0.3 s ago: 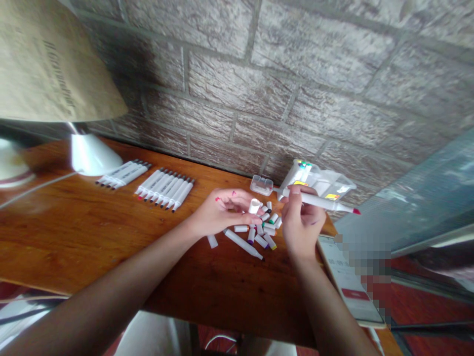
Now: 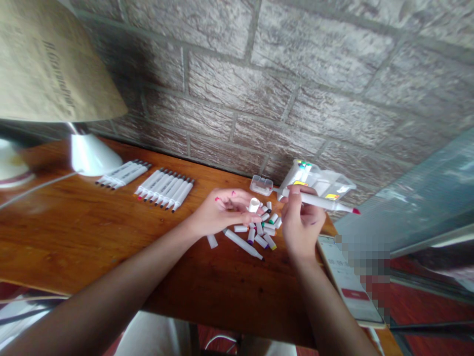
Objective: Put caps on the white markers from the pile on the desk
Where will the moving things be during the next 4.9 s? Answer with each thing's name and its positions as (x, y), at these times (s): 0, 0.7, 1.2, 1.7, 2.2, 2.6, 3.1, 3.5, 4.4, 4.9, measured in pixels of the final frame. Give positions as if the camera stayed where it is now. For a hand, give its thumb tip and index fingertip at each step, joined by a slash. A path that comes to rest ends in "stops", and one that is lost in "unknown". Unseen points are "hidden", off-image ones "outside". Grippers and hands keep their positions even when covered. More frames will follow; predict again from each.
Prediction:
white marker with red tip: (320, 202) (320, 201) (296, 193) (306, 198) (303, 201) (302, 203) (302, 203) (303, 204) (304, 200) (301, 198)
white marker cap: (254, 205) (253, 202) (250, 197) (248, 198) (249, 198) (249, 198) (248, 197) (249, 196) (239, 182) (147, 156)
left hand: (262, 222)/(259, 211) (263, 217)/(259, 209) (261, 211)/(250, 200) (259, 211)/(250, 201) (257, 210)/(250, 200) (258, 210)/(250, 201) (258, 209)/(251, 201) (258, 209)/(250, 200) (246, 188)/(240, 184) (153, 159)/(149, 156)
right hand: (295, 189)/(288, 190) (295, 189)/(289, 189) (304, 180)/(293, 190) (280, 198)/(278, 202) (275, 201)/(272, 207) (274, 201)/(271, 209) (275, 202)/(270, 210) (274, 202)/(270, 210) (277, 200)/(273, 206) (280, 198)/(276, 200)

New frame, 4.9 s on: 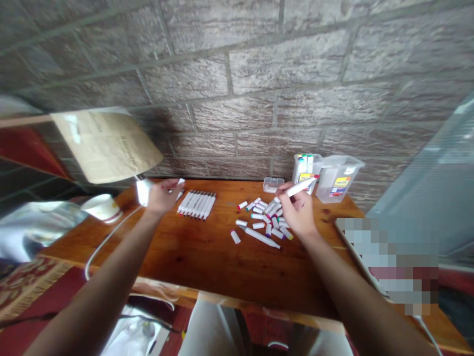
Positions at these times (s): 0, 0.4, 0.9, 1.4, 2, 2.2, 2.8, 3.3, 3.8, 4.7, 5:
white marker with red tip: (298, 188) (296, 189) (296, 189) (296, 187) (296, 186) (297, 186) (301, 197) (296, 197) (297, 195) (302, 193) (304, 192)
white marker cap: (181, 183) (193, 185) (212, 187) (234, 190) (230, 195) (240, 206) (248, 219) stops
left hand: (184, 184)/(182, 183) (179, 201)/(177, 202) (185, 196)/(183, 197) (233, 192)/(233, 191) (231, 196)/(231, 195) (242, 207)/(241, 205) (234, 207)/(236, 206) (235, 202)/(235, 199) (237, 208)/(237, 206) (237, 208)/(239, 209) (238, 208)/(239, 210)

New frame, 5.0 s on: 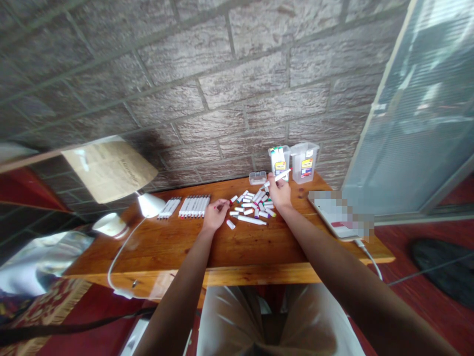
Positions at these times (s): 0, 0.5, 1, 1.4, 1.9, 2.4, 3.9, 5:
white marker with red tip: (277, 178) (275, 180) (275, 180) (274, 180) (269, 181) (259, 187) (251, 195) (245, 184)
white marker cap with red end: (234, 199) (234, 199) (234, 199) (232, 202) (227, 200) (232, 199) (235, 205) (243, 203)
left hand: (229, 202)/(230, 204) (229, 202)/(230, 205) (229, 201)/(235, 203) (229, 203)/(231, 205) (228, 203)/(230, 200) (233, 203)/(231, 197) (239, 209)/(237, 203) (241, 209)/(242, 209)
right hand: (269, 173)/(266, 185) (268, 174)/(265, 185) (267, 175)/(265, 186) (267, 175)/(266, 187) (261, 179)/(260, 186) (249, 190)/(248, 190) (240, 205)/(238, 201) (242, 200)/(241, 199)

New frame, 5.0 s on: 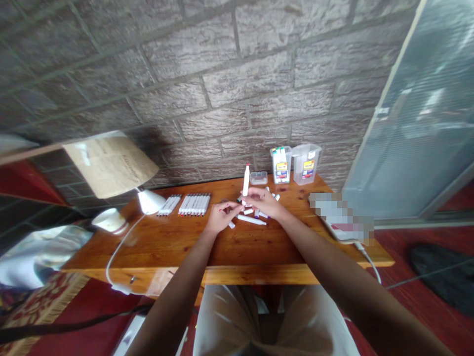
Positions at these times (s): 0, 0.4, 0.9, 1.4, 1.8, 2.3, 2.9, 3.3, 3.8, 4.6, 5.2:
white marker with red tip: (246, 183) (248, 179) (250, 176) (280, 171) (268, 176) (264, 177) (262, 181) (238, 191) (225, 186) stops
white marker cap with red end: (244, 202) (250, 197) (257, 192) (282, 182) (273, 189) (270, 193) (267, 197) hidden hidden hidden hidden
left hand: (242, 208)/(242, 208) (228, 197)/(230, 205) (227, 196)/(229, 205) (227, 196)/(229, 205) (227, 196)/(229, 205) (228, 196)/(229, 205) (230, 198)/(231, 205) (237, 204)/(240, 203) (228, 197)/(228, 199) stops
right hand: (242, 199)/(242, 198) (245, 194)/(246, 192) (253, 184)/(253, 179) (280, 163)/(274, 169) (269, 170)/(262, 176) (266, 172)/(258, 181) (260, 178)/(256, 181) (245, 199)/(243, 193) (266, 201)/(259, 201) (257, 194)/(252, 191) (254, 206)/(251, 204)

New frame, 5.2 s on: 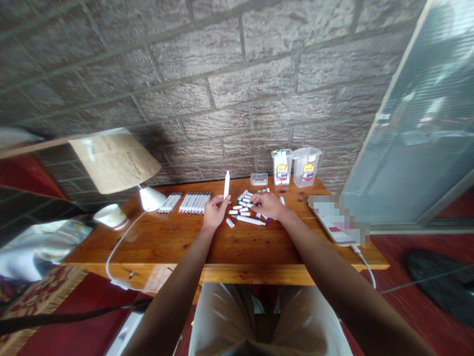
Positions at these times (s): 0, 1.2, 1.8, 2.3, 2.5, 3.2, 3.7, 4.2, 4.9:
white marker with red tip: (227, 186) (226, 186) (225, 186) (228, 186) (231, 189) (236, 196) stops
white marker cap with red end: (252, 205) (269, 182) (269, 183) (267, 182) (267, 182) (263, 179) (257, 182) (255, 185) (251, 190)
right hand: (253, 207)/(250, 204) (270, 175)/(267, 179) (267, 176)/(273, 183) (262, 178)/(269, 183) (262, 179)/(268, 181) (259, 184)/(263, 180) (257, 184)/(258, 181) (254, 188)/(254, 185) (250, 191)/(251, 192)

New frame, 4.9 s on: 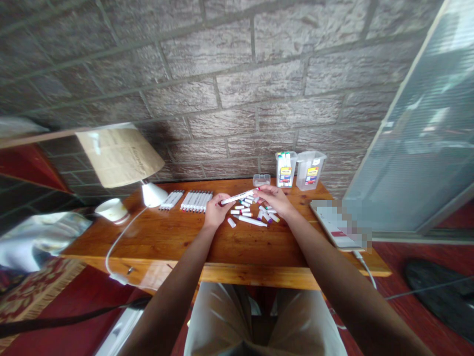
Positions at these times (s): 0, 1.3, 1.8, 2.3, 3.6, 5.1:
white marker with red tip: (238, 197) (249, 195) (260, 186) (271, 189) (279, 194) (250, 193)
white marker cap with red end: hidden (237, 205) (246, 196) (262, 203) (265, 205) (238, 202)
white marker cap with red end: (254, 191) (261, 185) (273, 177) (280, 175) (292, 183) (264, 184)
right hand: (254, 192)/(255, 193) (252, 193)/(250, 189) (263, 181)/(264, 183) (284, 170)/(275, 181) (302, 172)/(289, 193) (257, 184)/(258, 191)

